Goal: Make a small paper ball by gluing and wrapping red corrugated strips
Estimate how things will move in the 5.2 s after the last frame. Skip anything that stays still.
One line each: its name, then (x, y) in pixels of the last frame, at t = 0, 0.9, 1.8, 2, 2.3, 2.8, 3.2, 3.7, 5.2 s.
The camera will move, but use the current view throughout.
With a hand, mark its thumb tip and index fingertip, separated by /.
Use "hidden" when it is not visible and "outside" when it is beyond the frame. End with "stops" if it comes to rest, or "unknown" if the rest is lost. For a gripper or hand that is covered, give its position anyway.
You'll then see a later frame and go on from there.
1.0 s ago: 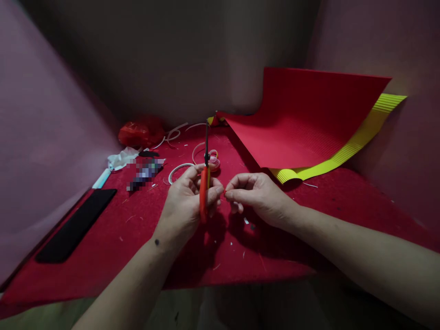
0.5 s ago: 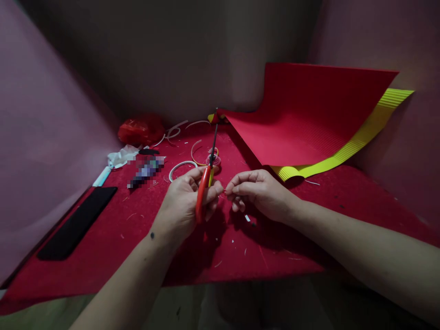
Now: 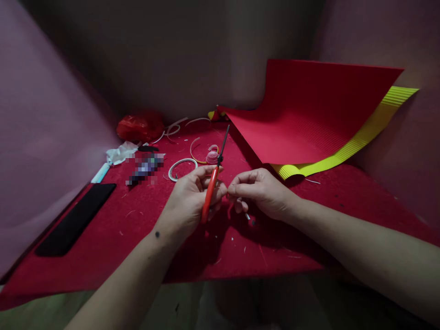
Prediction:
orange-handled scissors: (214, 177) (213, 180) (228, 197) (227, 196) (227, 196) (226, 196) (226, 195) (225, 195) (211, 191)
small red paper strip piece: (228, 192) (233, 175) (245, 154) (245, 155) (245, 155) (244, 155) (244, 155) (243, 156) (242, 167)
left hand: (237, 194)/(223, 173) (231, 188)/(224, 178) (226, 204)/(231, 194) (225, 204)/(230, 193) (225, 202)/(230, 192) (224, 202)/(229, 192) (225, 200)/(227, 192) (225, 200)/(227, 196) (209, 198)/(210, 189)
right hand: (227, 191)/(231, 199) (235, 172)/(238, 177) (249, 153)/(249, 157) (248, 153)/(249, 159) (248, 153)/(249, 160) (247, 153)/(248, 160) (246, 155)/(247, 161) (245, 155)/(246, 161) (244, 166)/(247, 168)

